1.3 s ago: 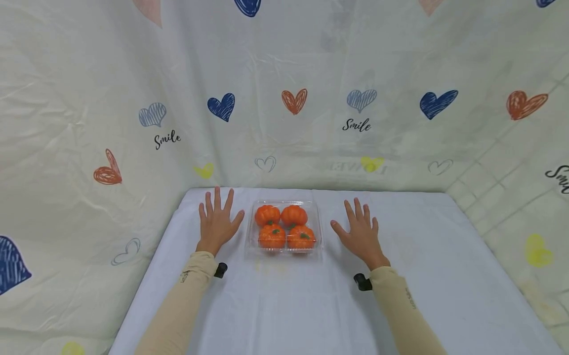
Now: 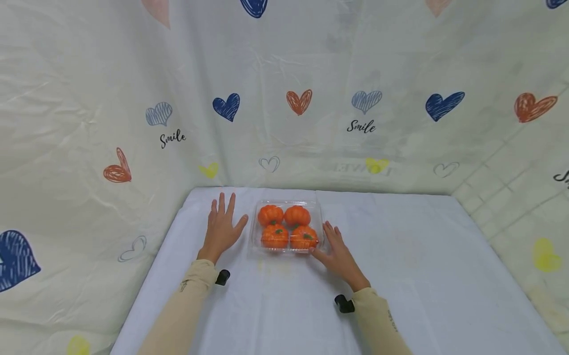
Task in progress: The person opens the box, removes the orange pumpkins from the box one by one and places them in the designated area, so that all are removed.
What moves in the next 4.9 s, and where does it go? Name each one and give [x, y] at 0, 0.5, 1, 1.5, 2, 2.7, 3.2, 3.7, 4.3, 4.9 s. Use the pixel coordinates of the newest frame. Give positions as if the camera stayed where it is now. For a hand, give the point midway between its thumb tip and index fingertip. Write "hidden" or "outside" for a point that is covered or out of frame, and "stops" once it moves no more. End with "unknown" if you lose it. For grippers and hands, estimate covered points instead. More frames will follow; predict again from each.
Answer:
left hand: [248, 207] [261, 227] [269, 235] [268, 235] [263, 235] [262, 234] [259, 232] [268, 230] [272, 237] [272, 238]
right hand: [324, 237] [324, 237] [324, 237] [322, 238] [321, 238] [325, 237] [327, 236] [329, 224] [333, 185] [336, 173]

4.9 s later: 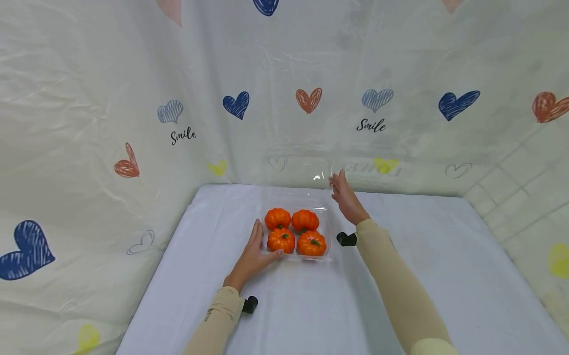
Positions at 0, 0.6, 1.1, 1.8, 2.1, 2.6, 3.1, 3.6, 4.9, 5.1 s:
small orange pumpkin: [305, 221] [305, 221] [305, 221] [305, 221] [305, 221] [304, 223] [304, 224] [305, 217] [345, 213] [348, 216]
right hand: [344, 172] [341, 184] [341, 190] [315, 189] [303, 203] [300, 220] [309, 220] [311, 213] [362, 208] [366, 210]

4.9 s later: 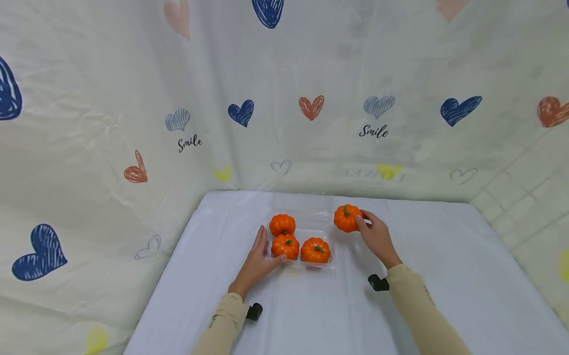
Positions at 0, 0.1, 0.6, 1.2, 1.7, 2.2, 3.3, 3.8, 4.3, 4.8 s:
small orange pumpkin: [348, 218] [351, 220] [354, 229] stops
right hand: [366, 213] [369, 215] [371, 224] [373, 228] [378, 221] [369, 207] [316, 229] [309, 244] stops

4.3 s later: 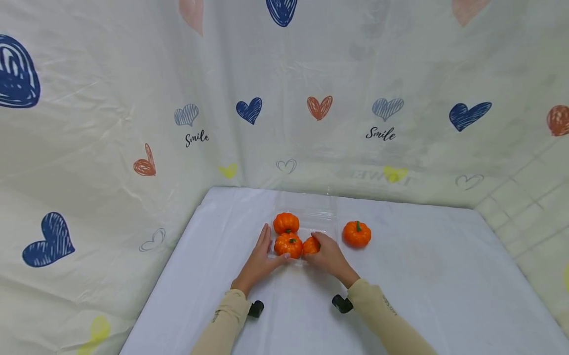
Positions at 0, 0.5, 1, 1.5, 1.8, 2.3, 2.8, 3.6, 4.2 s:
small orange pumpkin: [317, 248] [315, 245] [316, 241] [326, 241] [335, 241] [346, 245] [357, 248] [359, 257] [358, 258]
right hand: [315, 246] [315, 241] [316, 238] [325, 237] [334, 237] [345, 240] [356, 243] [361, 254] [360, 256]

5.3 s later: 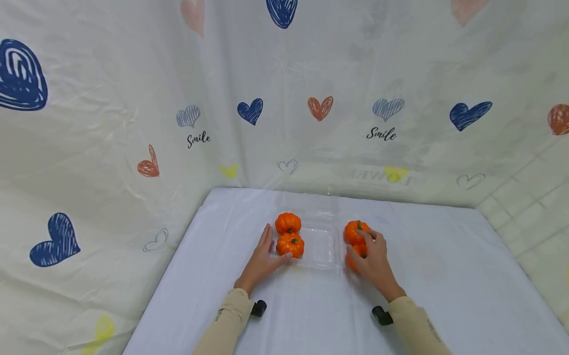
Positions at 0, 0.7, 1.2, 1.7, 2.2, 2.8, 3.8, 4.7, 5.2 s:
small orange pumpkin: [288, 224] [288, 224] [288, 224] [288, 224] [287, 224] [286, 224] [293, 218] [309, 218] [320, 219]
right hand: [360, 241] [331, 222] [314, 213] [302, 214] [288, 219] [287, 223] [296, 214] [313, 213] [327, 215]

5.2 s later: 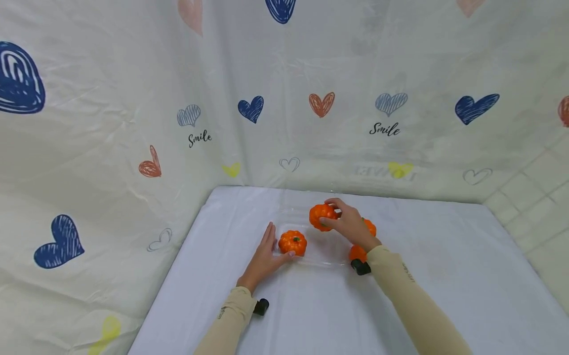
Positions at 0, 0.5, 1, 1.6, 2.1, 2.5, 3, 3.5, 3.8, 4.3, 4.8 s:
small orange pumpkin: [323, 217] [336, 215] [350, 214] [370, 215] [384, 222] [391, 230] [393, 235] stops
right hand: [329, 212] [345, 209] [363, 208] [386, 207] [402, 216] [410, 225] [416, 231] [413, 231] [414, 230] [419, 236] [417, 209]

